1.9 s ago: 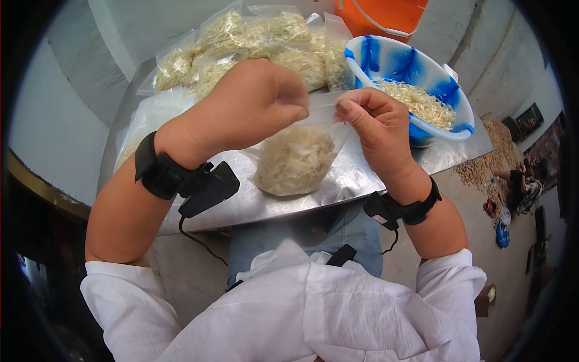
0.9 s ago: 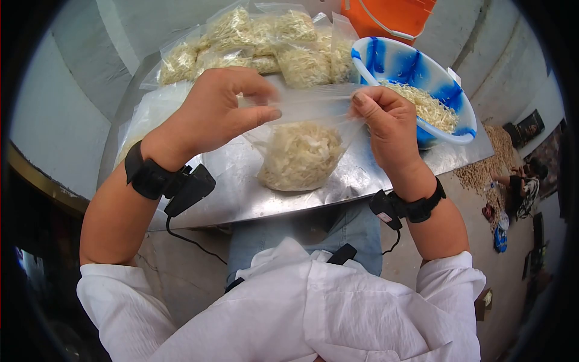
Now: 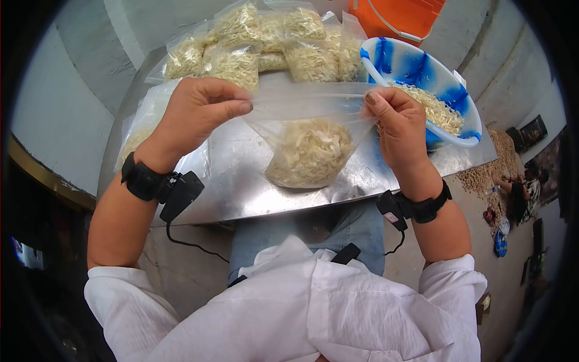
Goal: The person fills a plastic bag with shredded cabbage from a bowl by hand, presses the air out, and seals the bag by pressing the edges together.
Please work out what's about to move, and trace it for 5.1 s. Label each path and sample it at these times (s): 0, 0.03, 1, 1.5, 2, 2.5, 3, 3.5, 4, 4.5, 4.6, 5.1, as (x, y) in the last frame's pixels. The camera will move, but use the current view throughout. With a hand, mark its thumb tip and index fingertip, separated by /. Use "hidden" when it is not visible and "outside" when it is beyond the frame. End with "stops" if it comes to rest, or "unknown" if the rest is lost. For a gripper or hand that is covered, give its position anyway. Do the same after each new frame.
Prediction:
left hand: (247, 108)/(246, 106) (247, 108)/(246, 106) (242, 107)/(245, 102) (253, 100)/(256, 91) (263, 103)/(267, 93) (260, 101)/(265, 96) (260, 101)/(262, 97) (270, 102)/(271, 97) (270, 102)/(270, 102) (273, 101)/(273, 95) (272, 101)/(273, 95) (273, 104)/(271, 103)

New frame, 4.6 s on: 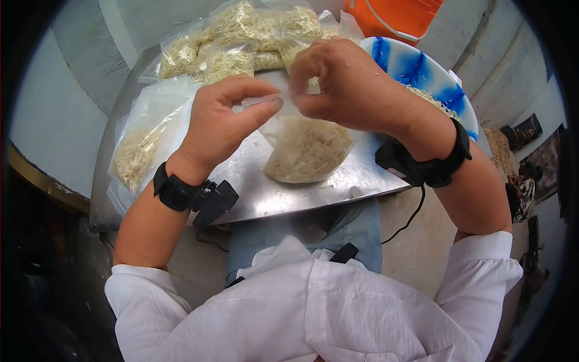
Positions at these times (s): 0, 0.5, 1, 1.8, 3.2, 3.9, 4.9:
full zip bag of shredded cabbage: (308, 139) (310, 143) (310, 139) (312, 136) (326, 100) (316, 107) (301, 128)
left hand: (272, 102)/(272, 96) (273, 106)/(270, 105) (267, 105)/(264, 107) (268, 103)/(264, 105) (319, 34)/(319, 25) (330, 132)/(295, 86) (263, 89)/(263, 77)
right hand: (303, 96)/(298, 89) (305, 98)/(302, 94) (350, 93)/(348, 90) (351, 94)/(353, 95) (345, 123)/(352, 125) (331, 50)/(329, 39) (351, 93)/(345, 90)

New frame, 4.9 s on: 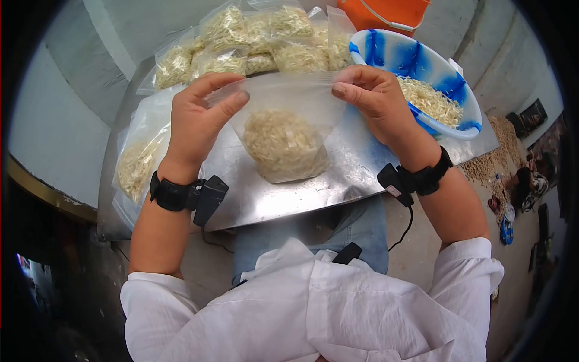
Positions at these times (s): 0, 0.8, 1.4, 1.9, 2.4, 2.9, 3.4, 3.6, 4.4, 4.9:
left hand: (244, 96)/(244, 83) (308, 90)/(305, 82) (305, 95)/(300, 90) (305, 95)/(302, 86) (307, 93)/(305, 86) (303, 94)/(302, 85) (296, 96)/(292, 89) (289, 95)/(284, 90) (251, 98)/(247, 94) (230, 99)/(225, 97)
right hand: (335, 91)/(330, 88) (333, 96)/(331, 91) (333, 97)/(331, 91) (326, 98)/(322, 94) (327, 97)/(322, 96) (328, 97)/(326, 96) (327, 100)/(325, 99) (328, 101)/(326, 98) (332, 96)/(330, 95) (335, 92)/(334, 91)

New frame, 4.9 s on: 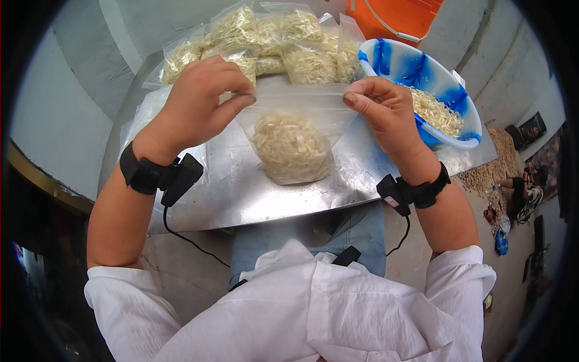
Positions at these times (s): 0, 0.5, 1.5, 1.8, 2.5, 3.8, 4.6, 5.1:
left hand: (247, 98)/(242, 95) (226, 99)/(220, 96) (314, 91)/(320, 72) (325, 94)/(325, 91) (330, 87)/(326, 87) (255, 55)/(255, 58) (293, 89)/(289, 86) (261, 91)/(258, 89)

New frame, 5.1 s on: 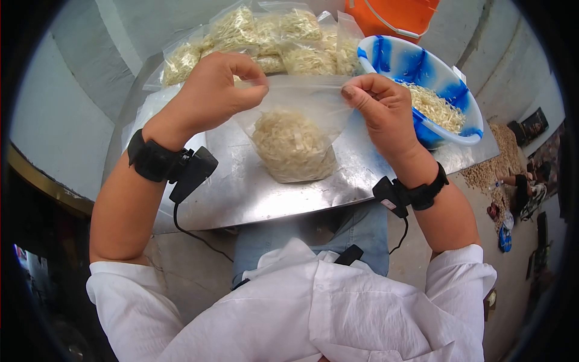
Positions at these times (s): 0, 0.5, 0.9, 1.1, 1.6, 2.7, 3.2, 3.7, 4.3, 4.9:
full zip bag of shredded cabbage: (294, 133) (290, 133) (289, 133) (296, 129) (298, 127) (268, 108) (275, 94) (323, 11) (336, 31) (344, 26)
left hand: (259, 90)/(256, 88) (229, 94)/(224, 94) (210, 97)/(205, 99) (206, 112)/(206, 106) (297, 154)/(298, 116) (265, 123)/(265, 107) (273, 115)/(268, 95) (321, 13)/(302, 5) (317, 59)/(333, 31) (333, 38)/(330, 15)
right hand: (347, 90)/(344, 92) (346, 88)/(343, 90) (348, 86)/(346, 88) (357, 82)/(353, 85) (377, 105)/(372, 93) (392, 148)/(391, 139) (393, 150)/(393, 142) (397, 151)/(397, 143) stops

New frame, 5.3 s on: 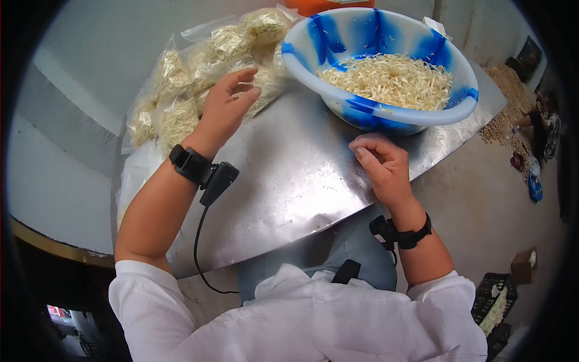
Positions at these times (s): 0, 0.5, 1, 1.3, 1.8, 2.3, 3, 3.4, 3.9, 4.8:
partly filled bag of shredded cabbage: (121, 217) (121, 217) (121, 217) (121, 217) (121, 217) (121, 217) (121, 217) (121, 217) (138, 212) (110, 205)
left hand: (256, 91)/(254, 71) (213, 228)/(212, 208) (208, 224)/(208, 204) (215, 136)/(216, 125) (218, 140)/(225, 138) (277, 54)/(286, 56) (124, 230)/(127, 223) (154, 234)/(152, 225) (137, 217)/(131, 208) (90, 199)/(93, 197)
right hand: (359, 154)/(355, 149) (373, 144)/(361, 140) (355, 151)/(347, 146) (351, 153)/(346, 149) stops

